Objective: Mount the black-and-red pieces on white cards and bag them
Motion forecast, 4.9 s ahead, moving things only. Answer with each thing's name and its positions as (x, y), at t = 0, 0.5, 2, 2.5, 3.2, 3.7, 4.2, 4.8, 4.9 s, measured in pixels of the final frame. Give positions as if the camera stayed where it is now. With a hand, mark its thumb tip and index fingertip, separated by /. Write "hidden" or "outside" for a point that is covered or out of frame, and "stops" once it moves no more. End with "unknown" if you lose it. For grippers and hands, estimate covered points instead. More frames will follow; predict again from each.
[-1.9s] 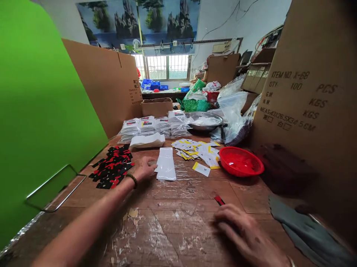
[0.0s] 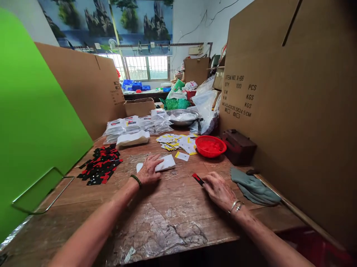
thin stack of white bags: (158, 164) (157, 173) stops
grey-green cloth: (254, 188) (254, 188) (185, 212) (169, 214) (141, 218) (166, 221) (185, 224) (154, 217) (182, 203)
black-and-red piece: hidden hidden (169, 192) (186, 187) stops
black-and-red piece: hidden hidden hidden hidden (109, 214) (167, 201) stops
black-and-red piece: hidden hidden hidden hidden (71, 210) (71, 210) (83, 212) (134, 226) (151, 209)
left hand: (157, 175)/(164, 162) (113, 187)/(117, 183) (172, 189)/(168, 192) (105, 185)/(107, 180) (112, 200)/(110, 199) (162, 183)/(164, 179) (80, 215)/(86, 209) (142, 219)/(144, 218) (153, 207)/(156, 204)
right hand: (205, 183)/(201, 182) (199, 179)/(199, 180) (187, 223)/(184, 210) unknown

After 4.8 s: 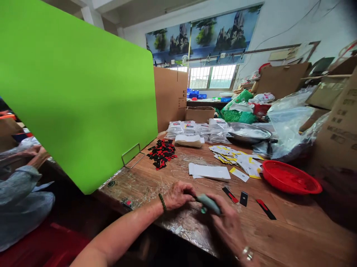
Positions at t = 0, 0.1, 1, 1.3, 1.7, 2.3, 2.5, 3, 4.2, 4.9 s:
grey-green cloth: (208, 204) (238, 209) (232, 212) (199, 198) (217, 208) (243, 223) (196, 195) (274, 221) (202, 202) (262, 234)
black-and-red piece: (196, 199) (209, 195) (223, 194) stops
black-and-red piece: hidden hidden (169, 161) (187, 170) (227, 189) (227, 189) (227, 189) (227, 189) (227, 189) hidden
left hand: (195, 200)/(197, 201) (205, 197)/(208, 196) (175, 165)/(176, 162) (205, 193)/(204, 196) (200, 172)/(200, 167) (160, 164)/(163, 162) (194, 194)/(196, 190) (213, 187)/(216, 182) (205, 192)/(200, 189) (155, 176)/(158, 173)
right hand: (212, 210)/(206, 196) (232, 213)/(232, 201) (227, 213)/(228, 200) (204, 202)/(198, 188) unknown

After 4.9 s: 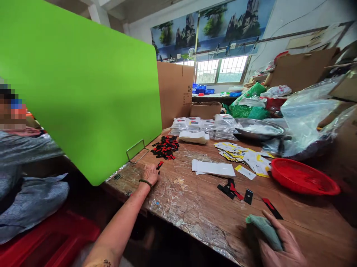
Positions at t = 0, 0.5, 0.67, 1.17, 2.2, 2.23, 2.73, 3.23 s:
grey-green cloth: (264, 231) (194, 200) (201, 203) (271, 221) (271, 228) (271, 228) (195, 191) hidden
black-and-red piece: hidden (187, 191) (197, 193) (224, 197) stops
black-and-red piece: (160, 165) (160, 165) (160, 165) (160, 165) (163, 164) (163, 164) (186, 181) (226, 194)
left hand: (158, 171)/(161, 168) (188, 187)/(184, 186) (200, 197)/(198, 195) (222, 179)/(227, 179) (164, 166)/(165, 167) (163, 167)/(164, 167) (186, 177)/(184, 174) (204, 172)/(207, 169)
right hand: (254, 225)/(263, 212) (197, 207)/(196, 186) (197, 203)/(194, 189) (266, 215)/(268, 208) (266, 226)/(271, 216) (265, 226)/(269, 216) (199, 198)/(197, 179) unknown

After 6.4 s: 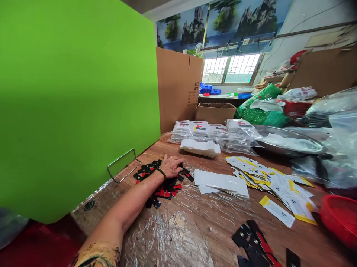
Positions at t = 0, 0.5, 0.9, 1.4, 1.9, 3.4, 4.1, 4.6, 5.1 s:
left hand: (180, 168)/(182, 162) (182, 178)/(189, 180) (178, 180)/(179, 180) outside (204, 210)/(208, 211) (182, 203)/(184, 200) (184, 253)/(189, 255) (221, 230)/(227, 224) (153, 206)/(159, 204)

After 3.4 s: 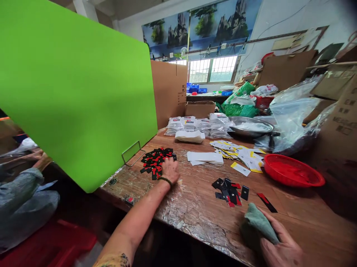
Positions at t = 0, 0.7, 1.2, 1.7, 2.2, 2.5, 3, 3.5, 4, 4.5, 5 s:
grey-green cloth: (258, 225) (203, 201) (260, 214) (232, 215) (228, 216) (221, 209) (227, 206) (258, 224) (252, 221) (201, 198) (229, 191)
black-and-red piece: hidden hidden hidden hidden hidden (150, 167) (201, 185) hidden hidden hidden hidden
black-and-red piece: hidden hidden hidden hidden hidden hidden hidden hidden hidden (174, 179) (206, 184)
left hand: (180, 170)/(181, 168) (183, 185)/(186, 186) (203, 176)/(207, 173) (161, 175)/(164, 174) (158, 174)/(163, 171) (152, 169)/(155, 166) (194, 180)/(195, 178) (160, 179)/(160, 174) (150, 180)/(155, 178) (172, 182)/(170, 179) (210, 190)/(207, 185)
right hand: (265, 238)/(258, 211) (212, 215)/(202, 188) (263, 231)/(260, 206) (237, 228)/(229, 205) (234, 230)/(225, 205) (225, 221)/(216, 197) (230, 218)/(221, 195) (259, 231)/(257, 213) (255, 231)/(252, 211) (208, 210)/(200, 186) (229, 191)/(226, 179)

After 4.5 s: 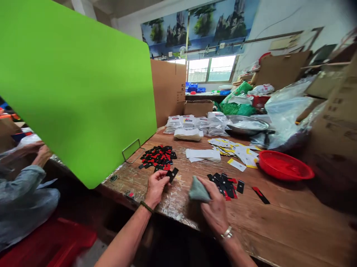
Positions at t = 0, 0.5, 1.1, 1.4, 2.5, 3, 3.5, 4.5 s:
grey-green cloth: (199, 191) (225, 185) (228, 189) (262, 197) (189, 190) (251, 186) (250, 193) (226, 212)
black-and-red piece: (173, 174) (203, 179) (211, 193) hidden hidden hidden hidden hidden
black-and-red piece: hidden hidden hidden hidden (179, 177) (209, 176) (211, 186) (214, 190)
left hand: (171, 177)/(169, 175) (207, 183)/(205, 179) (210, 196)/(207, 190) (218, 185)/(220, 180) (179, 179)/(177, 177) (212, 180)/(212, 179) (213, 189)/(214, 187) (152, 167)/(156, 165)
right hand: (205, 202)/(197, 180) (225, 184)/(222, 174) (224, 192)/(222, 179) (256, 202)/(256, 188) (195, 195)/(190, 177) (249, 189)/(248, 174) (249, 198)/(246, 183) (230, 215)/(222, 199)

